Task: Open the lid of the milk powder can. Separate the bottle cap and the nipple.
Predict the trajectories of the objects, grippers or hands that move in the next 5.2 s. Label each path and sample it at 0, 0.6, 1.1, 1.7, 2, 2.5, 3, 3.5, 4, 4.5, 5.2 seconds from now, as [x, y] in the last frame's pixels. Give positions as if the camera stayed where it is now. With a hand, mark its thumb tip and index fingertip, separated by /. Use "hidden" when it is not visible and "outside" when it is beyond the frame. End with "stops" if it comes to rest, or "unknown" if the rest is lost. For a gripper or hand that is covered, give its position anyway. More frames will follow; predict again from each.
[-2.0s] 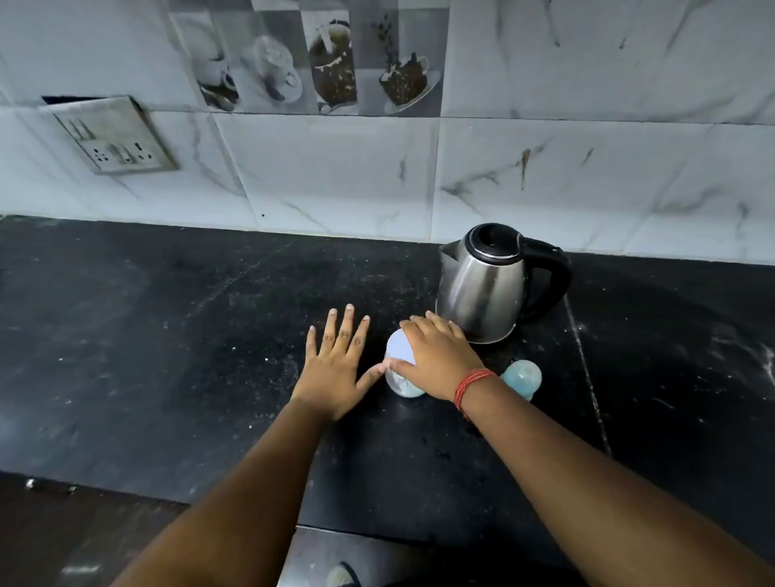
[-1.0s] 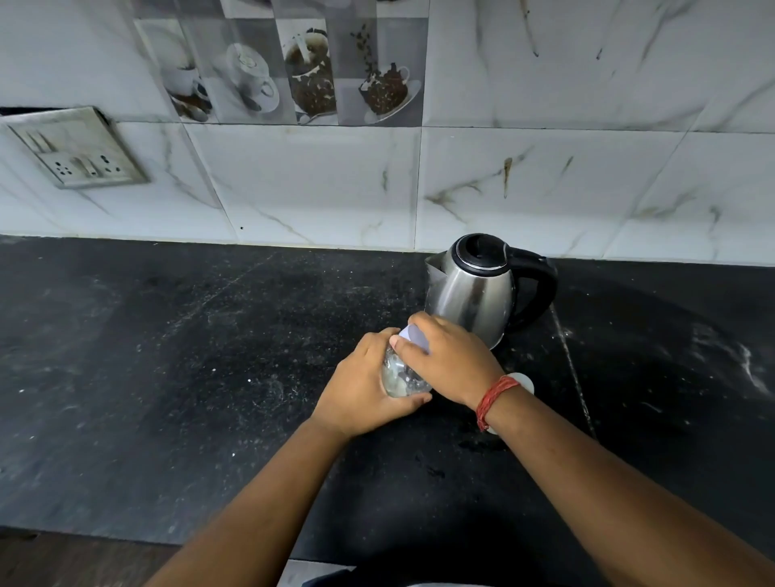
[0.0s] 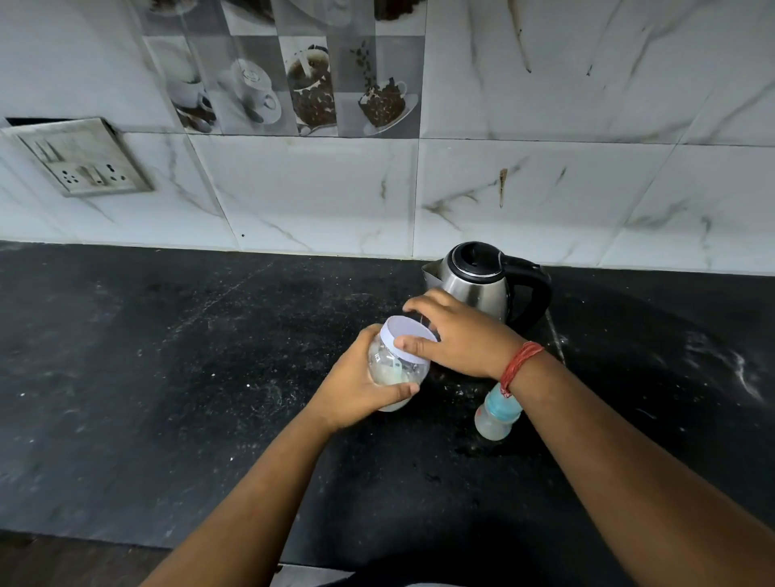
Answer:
clear milk powder jar: [394, 368] [395, 372] [396, 378] [371, 364] [351, 375] [350, 392] [363, 388] stops
lavender jar lid: [409, 336] [413, 346] [413, 351] [421, 329] [414, 377] [408, 398] [426, 409] stops
clear baby bottle: [494, 420] [494, 420] [494, 420] [494, 420] [494, 420] [494, 420] [497, 421] [500, 422] [476, 403] [468, 392] [450, 386]
clear bottle cap: [512, 391] [512, 391] [512, 391] [512, 391] [512, 391] [512, 391] [509, 391] [506, 391] [508, 375] [518, 355] [523, 395]
nipple with blue ring: [503, 403] [503, 403] [503, 403] [503, 403] [503, 403] [503, 403] [501, 402] [499, 401] [484, 387] [479, 373] [451, 353]
left hand: [416, 388]/[397, 329] [420, 399]/[398, 333] [421, 405]/[397, 337] [394, 393]/[363, 336] [373, 405]/[343, 351] [371, 422]/[335, 366] [395, 362]/[368, 307] [472, 411]/[464, 367] [475, 412]/[459, 364] [481, 402]/[476, 376] [458, 385]/[446, 349]
right hand: [395, 342]/[400, 310] [408, 365]/[394, 325] [393, 362]/[395, 316] [400, 341]/[427, 310] [405, 389]/[429, 374] [407, 425]/[420, 392] [435, 378]/[442, 357] [485, 413]/[494, 387] [469, 357]/[485, 381] [472, 352]/[475, 356] [508, 407]/[508, 380]

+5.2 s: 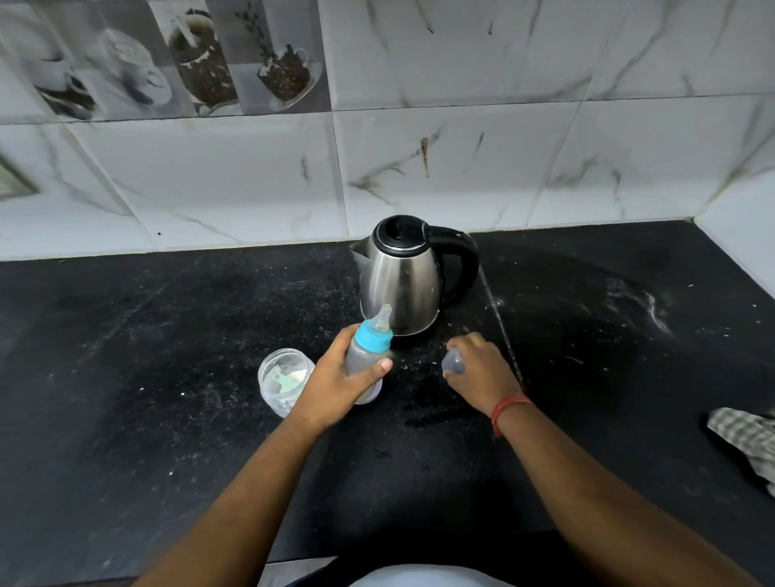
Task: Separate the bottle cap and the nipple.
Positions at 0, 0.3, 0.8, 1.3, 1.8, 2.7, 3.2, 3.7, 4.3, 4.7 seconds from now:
clear baby bottle: [363, 366] [367, 366] [387, 354] [399, 341] [398, 344] [387, 350] [386, 352] [395, 349] [396, 360] [400, 371]
clear bottle cap: [453, 362] [461, 374] stops
nipple with blue ring: [375, 332] [379, 331] [405, 325] [416, 304] [411, 295] [397, 301] [396, 305] [421, 299] [434, 363] [430, 377]
left hand: [391, 362]/[378, 327] [392, 358]/[382, 329] [408, 360]/[399, 327] [422, 352]/[416, 314] [419, 353]/[420, 341] [417, 361]/[411, 335] [414, 360]/[406, 335] [416, 358]/[410, 326] [410, 379]/[400, 346] [410, 388]/[397, 358]
right hand: [451, 374]/[450, 349] [456, 383]/[454, 351] [382, 334]/[384, 323] [383, 313]/[379, 304] [385, 310]/[369, 288] [402, 311]/[394, 268] [408, 319]/[395, 278] [421, 315]/[422, 280] [432, 376]/[431, 349] [433, 389]/[428, 359]

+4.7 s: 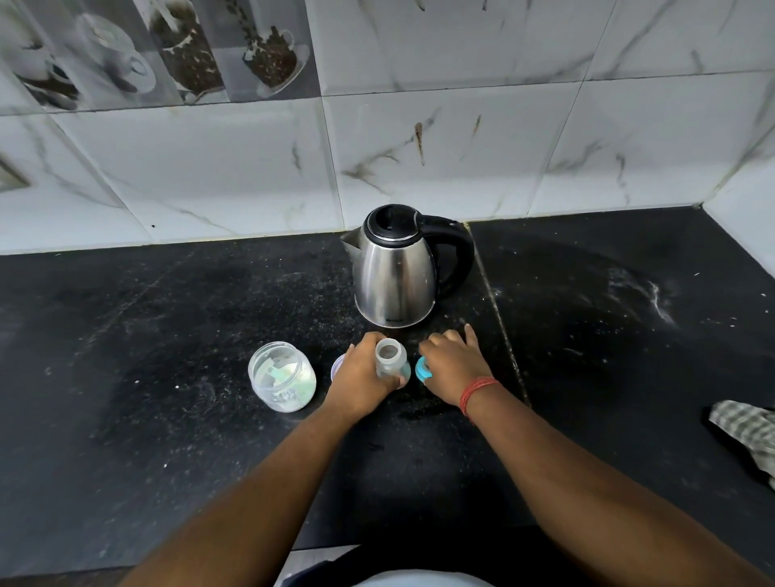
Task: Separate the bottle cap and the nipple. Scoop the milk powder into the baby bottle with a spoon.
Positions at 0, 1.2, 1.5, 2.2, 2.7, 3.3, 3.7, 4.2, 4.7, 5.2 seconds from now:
clear milk powder jar: [282, 376] [282, 376] [274, 379] [305, 359] [322, 355] [328, 368] [327, 370] [318, 360] [319, 357] [302, 356]
clear baby bottle: [391, 363] [361, 369] stops
mint green measuring scoop: [280, 374] [280, 374] [280, 374] hidden hidden hidden hidden [325, 364] [331, 364] [311, 350]
left hand: [402, 381]/[389, 350] [280, 396]/[232, 331] [289, 405]/[255, 342] [326, 387]/[313, 331] [345, 381]/[325, 325] [352, 393]/[335, 339] [353, 397]/[333, 339] [339, 389]/[310, 328] [342, 383]/[314, 327] [322, 381]/[287, 329]
right hand: [426, 381]/[422, 351] [305, 371]/[294, 329] [312, 378]/[288, 349] [328, 374]/[311, 361] [337, 375]/[325, 354] [353, 376]/[336, 373] [357, 389]/[333, 383] [335, 356]/[338, 353] [338, 356]/[335, 357] [343, 348]/[337, 346]

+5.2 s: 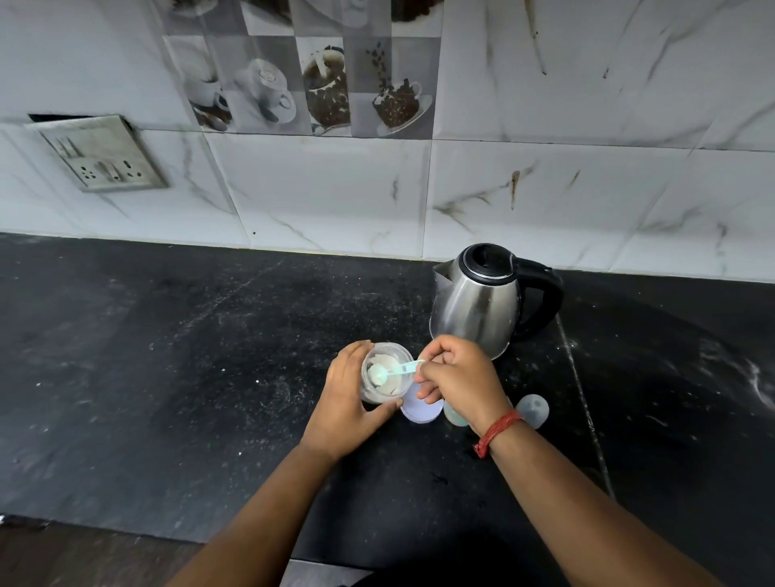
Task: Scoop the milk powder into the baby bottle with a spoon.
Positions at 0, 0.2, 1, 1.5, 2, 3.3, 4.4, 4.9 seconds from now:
clear milk powder jar: [385, 374] [375, 375] [351, 379] [350, 379] [366, 377] stops
clear baby bottle: [455, 414] [455, 414] [455, 414] [455, 414] [455, 414] [448, 353] [460, 375] [470, 396]
mint green measuring scoop: [396, 370] [394, 369] [381, 362] [416, 347] [504, 349] [478, 344] [525, 342] [548, 359]
left hand: [400, 402]/[373, 346] [391, 402]/[362, 348] [367, 401]/[342, 358] [365, 376]/[327, 332] [466, 402]/[444, 345] [461, 368]/[450, 330] [468, 392]/[465, 359] [476, 417]/[463, 366]
right hand: [429, 373]/[424, 370] [422, 370]/[416, 371] [409, 374]/[408, 367] [444, 363]/[444, 355] [531, 364]/[532, 361] [504, 350]/[500, 355] [553, 358]/[553, 358] [575, 379]/[575, 374]

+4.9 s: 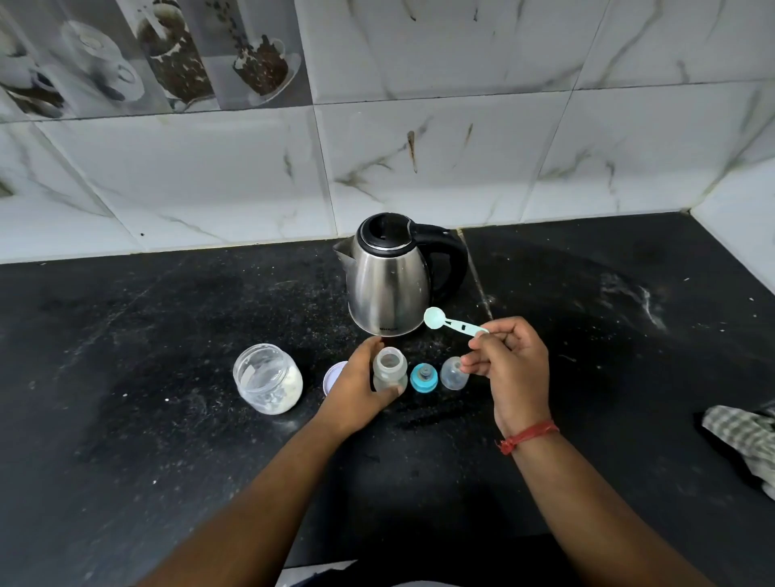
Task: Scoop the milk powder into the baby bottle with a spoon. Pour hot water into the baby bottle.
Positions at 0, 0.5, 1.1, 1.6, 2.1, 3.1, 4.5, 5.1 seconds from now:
clear baby bottle: [390, 372] [386, 372] [386, 372] [386, 372] [386, 372] [390, 369] [306, 303] [310, 323]
mint green measuring scoop: [454, 323] [353, 309] [260, 374] [264, 378] hidden hidden hidden hidden
steel electric kettle: [389, 276] [389, 276] [389, 276] [389, 276] [389, 276] [389, 275] [414, 285] [418, 307]
left hand: [400, 391]/[383, 342] [309, 361]/[268, 310] [276, 394]/[236, 330] [272, 391]/[235, 327] [332, 357]/[315, 305] [405, 387]/[390, 338] [332, 307]/[317, 281] [335, 333]/[319, 298]
right hand: [481, 339]/[480, 334] [383, 316]/[379, 313] [268, 359]/[261, 353] [277, 354]/[268, 347] [387, 304]/[380, 297] [440, 269]/[443, 253] [488, 249]/[490, 228] [491, 248]/[484, 233]

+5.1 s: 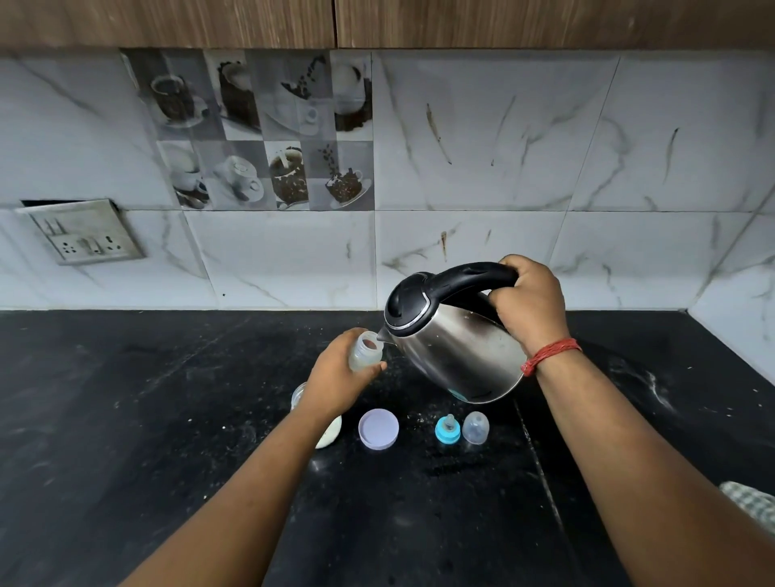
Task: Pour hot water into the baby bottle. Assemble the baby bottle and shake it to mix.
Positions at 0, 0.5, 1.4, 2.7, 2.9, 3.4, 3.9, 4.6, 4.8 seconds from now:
clear baby bottle: [366, 353] [369, 352] [368, 334] [371, 326] [371, 328] [365, 335] [370, 342] [378, 362] [381, 369]
steel electric kettle: [451, 338] [454, 326] [442, 294] [441, 295] [437, 305] [420, 329] stops
left hand: [383, 363]/[373, 336] [387, 366]/[377, 336] [386, 345]/[377, 317] [388, 335]/[379, 309] [385, 336]/[379, 312] [379, 339]/[370, 318] [382, 346]/[375, 326] [392, 370]/[387, 344] [394, 376]/[389, 349]
right hand: [503, 301]/[497, 290] [496, 278]/[482, 269] [474, 240]/[463, 234] [485, 256]/[476, 251] [482, 284]/[476, 272] [462, 331]/[458, 309] [468, 342]/[467, 317] [443, 416]/[439, 392] [452, 432]/[438, 408]

